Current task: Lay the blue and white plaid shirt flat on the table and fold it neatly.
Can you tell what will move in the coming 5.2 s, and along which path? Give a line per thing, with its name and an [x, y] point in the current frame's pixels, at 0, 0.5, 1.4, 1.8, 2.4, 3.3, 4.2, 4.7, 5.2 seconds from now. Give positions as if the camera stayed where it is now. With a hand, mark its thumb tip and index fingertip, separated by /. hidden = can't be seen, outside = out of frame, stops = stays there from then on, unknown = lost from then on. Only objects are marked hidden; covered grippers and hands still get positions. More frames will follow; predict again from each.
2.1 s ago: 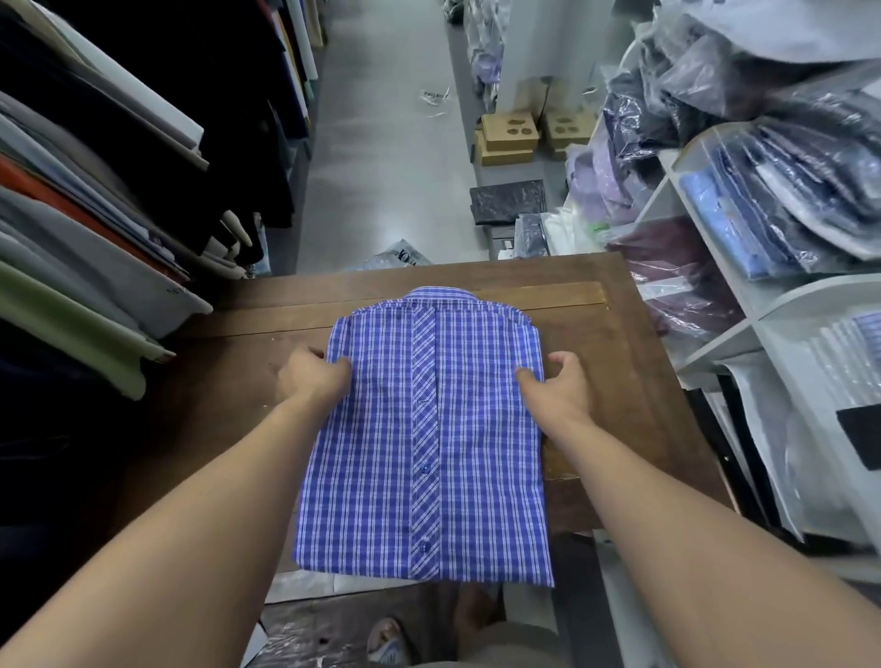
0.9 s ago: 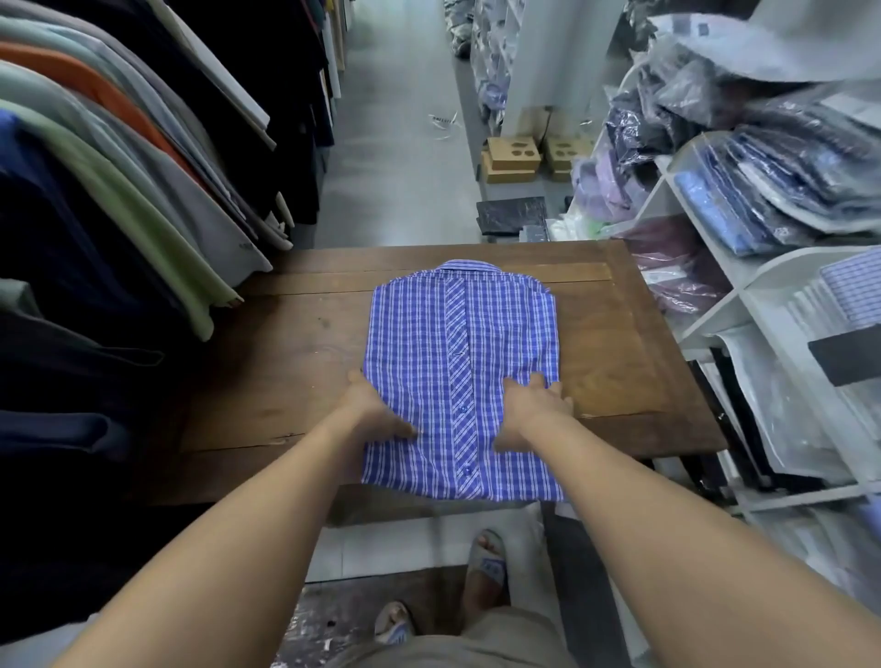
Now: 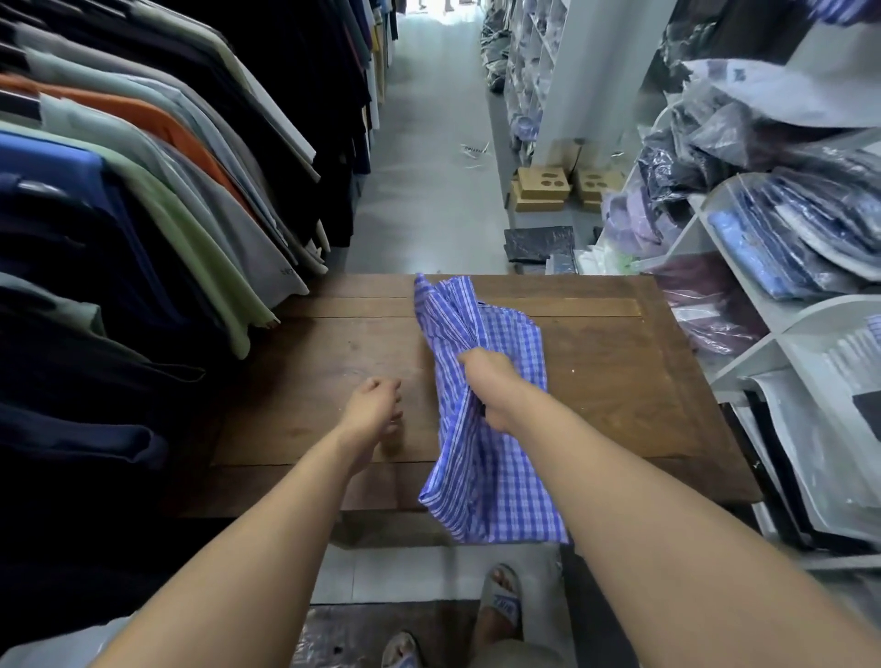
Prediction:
blue and white plaid shirt: [485, 420] [440, 414] [450, 424] stops
left hand: [399, 379]/[401, 383] [394, 385]/[378, 393] [376, 384]/[354, 348] [386, 390]/[341, 381] [366, 374]/[348, 372] [403, 434]/[422, 373] [384, 399]/[367, 394] [377, 363]/[363, 365] [396, 346]/[383, 356]
right hand: [463, 363]/[453, 372] [516, 379]/[507, 387] [525, 401]/[527, 402] [514, 382]/[519, 378] [528, 384]/[526, 376] [514, 396]/[536, 369] [527, 366]/[547, 364] [517, 348]/[523, 341] [516, 371]/[538, 376]

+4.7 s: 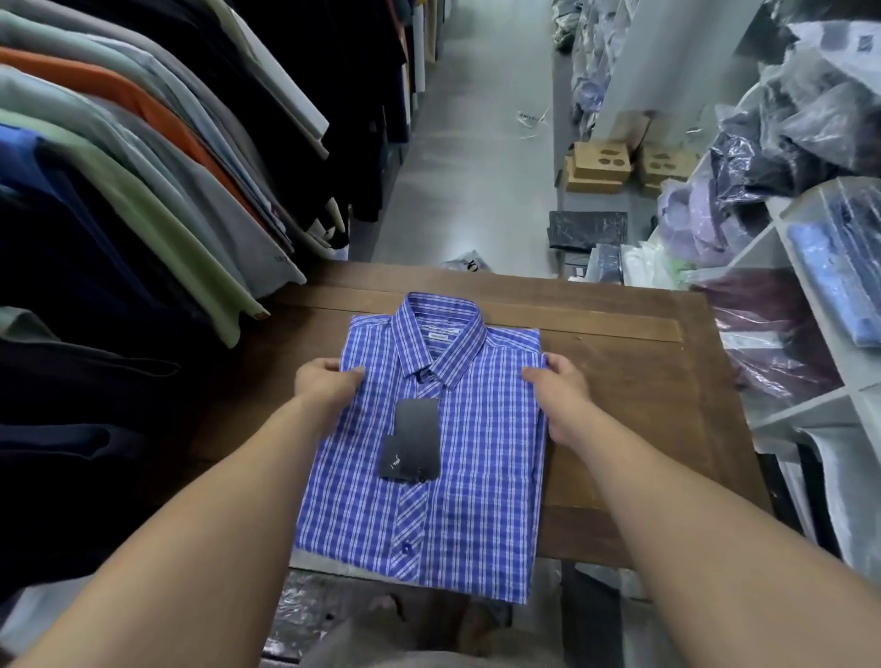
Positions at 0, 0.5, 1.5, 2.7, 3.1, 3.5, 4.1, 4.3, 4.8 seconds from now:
blue and white plaid shirt: [429, 448] [435, 441] [647, 433] outside outside outside outside outside outside
left hand: [365, 370]/[350, 370] [388, 353]/[374, 361] [629, 311]/[634, 283] outside unknown
right hand: [524, 369]/[533, 360] [519, 395]/[545, 401] [855, 499]/outside unknown

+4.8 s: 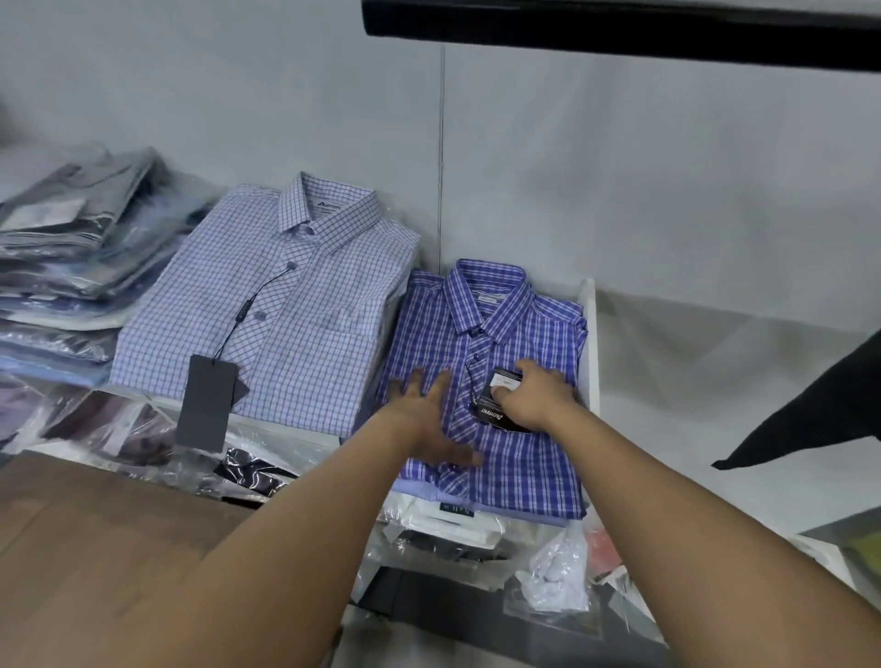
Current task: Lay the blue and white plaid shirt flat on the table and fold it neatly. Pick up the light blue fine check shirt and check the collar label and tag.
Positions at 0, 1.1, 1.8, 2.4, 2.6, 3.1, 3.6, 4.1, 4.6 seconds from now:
blue and white plaid shirt: [482, 388] [500, 374] [500, 374] [500, 374] [500, 374] [500, 374] [500, 374] hidden hidden
light blue fine check shirt: [273, 306] [294, 307] [282, 346] [246, 461] [242, 582] outside outside outside outside
left hand: [485, 458]/[444, 364] [182, 331]/[116, 347] [132, 375]/[145, 348] [129, 494]/[144, 469] [125, 510]/[154, 500] outside outside outside outside
right hand: [492, 388]/[516, 367] [360, 308]/[379, 298] [380, 307]/[396, 295] [316, 388]/[337, 407] [253, 450]/[253, 468] outside outside outside outside

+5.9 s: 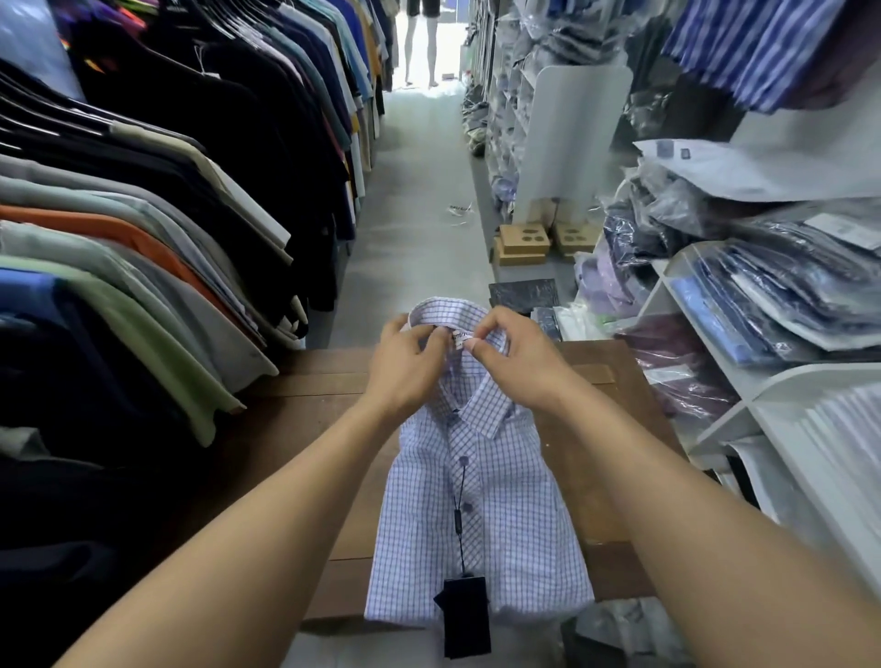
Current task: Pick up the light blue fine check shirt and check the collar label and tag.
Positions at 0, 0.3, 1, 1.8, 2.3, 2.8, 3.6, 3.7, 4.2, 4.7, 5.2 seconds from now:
light blue fine check shirt: [471, 482] [468, 482] [462, 495] [460, 485] [465, 486] [472, 491] [470, 492] [468, 492] [461, 489] [448, 485] [426, 481]
left hand: [445, 328]/[450, 362] [453, 339]/[462, 348] [437, 337]/[437, 343] [431, 333]/[429, 333] [428, 336]/[427, 331] [431, 357]/[399, 347] [420, 357]/[381, 343] [418, 355]/[385, 345] [412, 344]/[388, 345] [404, 333]/[392, 344] [387, 320]/[372, 320]
right hand: [468, 336]/[477, 342] [463, 345]/[468, 346] [453, 354]/[454, 341] [464, 337]/[468, 325] [471, 340]/[470, 328] [478, 359]/[478, 348] [476, 366]/[478, 353] [473, 364]/[476, 352] [464, 351]/[468, 342] [453, 341]/[449, 340] [441, 336]/[440, 325]

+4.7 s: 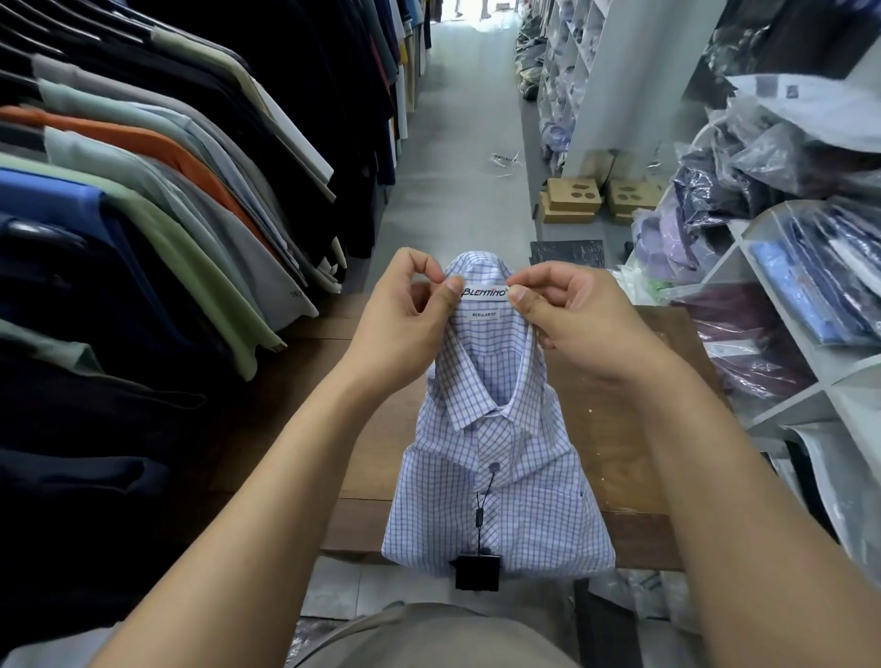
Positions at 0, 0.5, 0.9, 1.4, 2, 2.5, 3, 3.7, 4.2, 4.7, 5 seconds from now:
light blue fine check shirt: [493, 441] [471, 434] [467, 430] [458, 433] [464, 432] [464, 431] [467, 435] [470, 431] [471, 432] [467, 428] [465, 425]
left hand: [457, 276]/[442, 287] [440, 259]/[423, 259] [445, 240]/[412, 219] [433, 239]/[403, 220] [442, 251]/[406, 239] [451, 252]/[434, 254] [486, 283]/[489, 312] [462, 279]/[476, 290] [450, 278]/[477, 292] [458, 272]/[458, 282] [472, 266]/[469, 290]
right hand: [509, 289]/[505, 287] [499, 281]/[499, 269] [523, 268]/[517, 253] [519, 269]/[521, 254] [526, 273]/[528, 260] [527, 262]/[547, 253] [523, 258]/[552, 259] [479, 282]/[482, 279] [468, 288]/[479, 270] [483, 281]/[504, 258] [489, 280]/[515, 259]

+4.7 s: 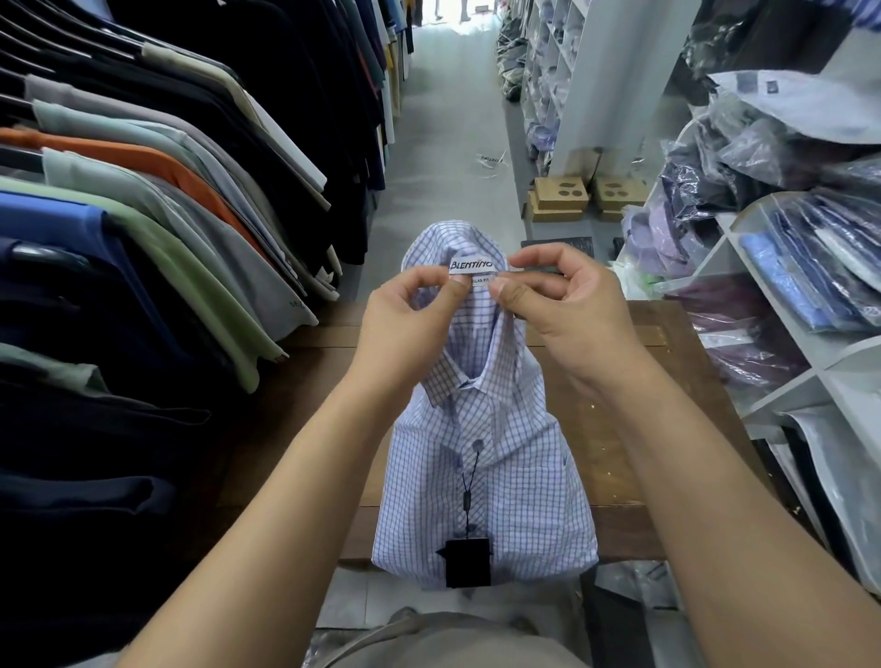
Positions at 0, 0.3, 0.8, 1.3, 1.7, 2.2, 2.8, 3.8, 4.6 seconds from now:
left hand: [466, 276]/[466, 286] [480, 270]/[477, 294] [466, 274]/[443, 337] [463, 290]/[479, 312] [465, 283]/[486, 307] [465, 275]/[489, 295] [481, 271]/[495, 301] [468, 256]/[507, 291] [462, 264]/[479, 287]
right hand: [492, 284]/[511, 261] [497, 283]/[522, 262] [490, 294]/[514, 276] [498, 294]/[525, 276] [503, 288]/[537, 278] [514, 285]/[554, 274] [527, 277]/[568, 275] [510, 274]/[549, 282] [519, 274]/[549, 276]

